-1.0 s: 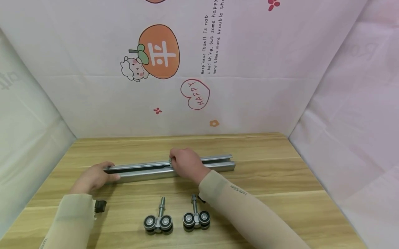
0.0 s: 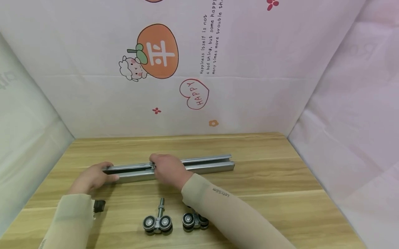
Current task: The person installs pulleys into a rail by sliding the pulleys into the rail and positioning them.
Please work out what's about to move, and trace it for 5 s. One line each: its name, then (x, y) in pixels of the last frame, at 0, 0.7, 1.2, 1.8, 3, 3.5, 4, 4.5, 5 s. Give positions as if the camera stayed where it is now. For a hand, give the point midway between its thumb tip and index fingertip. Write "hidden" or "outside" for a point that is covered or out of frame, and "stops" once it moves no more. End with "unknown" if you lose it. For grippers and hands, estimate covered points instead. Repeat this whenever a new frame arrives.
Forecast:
metal four-wheel pulley with bolt: (153, 166) (137, 168) (127, 169) (113, 171) hidden hidden (104, 169) stops
right hand: (159, 165) (143, 168) (133, 171) (122, 173) (109, 171) (109, 171) (119, 172) (151, 176) (182, 182)

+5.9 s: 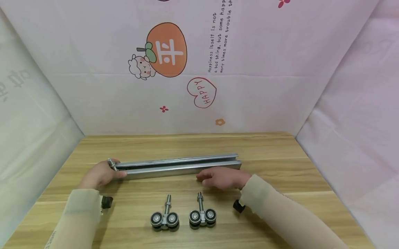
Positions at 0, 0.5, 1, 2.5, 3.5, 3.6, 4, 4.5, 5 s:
right hand: (203, 180) (203, 183) (204, 184) (201, 188) (202, 195) stops

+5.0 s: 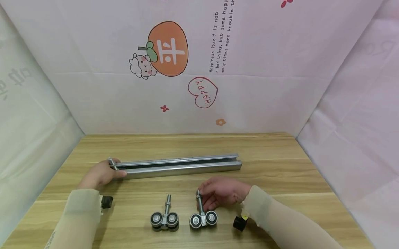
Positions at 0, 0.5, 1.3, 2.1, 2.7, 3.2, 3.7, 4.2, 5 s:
metal four-wheel pulley with bolt: (203, 214) (203, 213) (204, 212) (206, 208) (207, 205) (207, 201) stops
right hand: (202, 196) (201, 194) (201, 191) (204, 187) (206, 185) (207, 182) (208, 182) (210, 187) (208, 193)

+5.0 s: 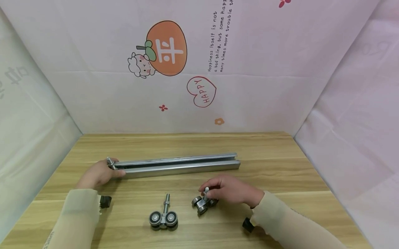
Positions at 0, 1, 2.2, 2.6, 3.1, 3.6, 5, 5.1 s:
metal four-wheel pulley with bolt: (204, 201) (216, 189) (232, 180) (236, 178) (241, 176) (246, 174) (264, 165) (263, 163)
right hand: (206, 192) (216, 177) (232, 168) (237, 166) (243, 163) (248, 161) (267, 151) (267, 150)

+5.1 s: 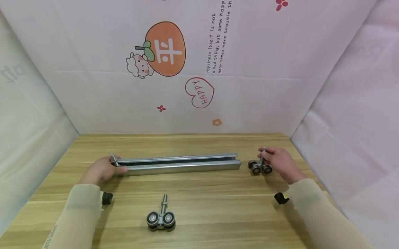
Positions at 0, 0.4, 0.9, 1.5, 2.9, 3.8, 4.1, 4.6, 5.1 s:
metal four-wheel pulley with bolt: (261, 164) (260, 159) (258, 158) (249, 159) (243, 159) (237, 158) (236, 159) (225, 158) (217, 158)
right hand: (264, 151) (265, 149) (265, 148) (255, 149) (246, 150) (242, 150) (241, 150) (230, 151) (221, 152)

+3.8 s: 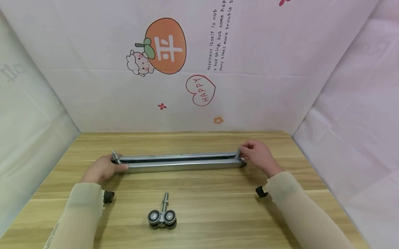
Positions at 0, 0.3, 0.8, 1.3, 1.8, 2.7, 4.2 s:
metal four-wheel pulley with bolt: (239, 157) (237, 157) (226, 156) (218, 157) (211, 157) (193, 158) (176, 158)
right hand: (243, 149) (243, 149) (231, 150) (223, 150) (215, 151) (197, 152) (179, 154)

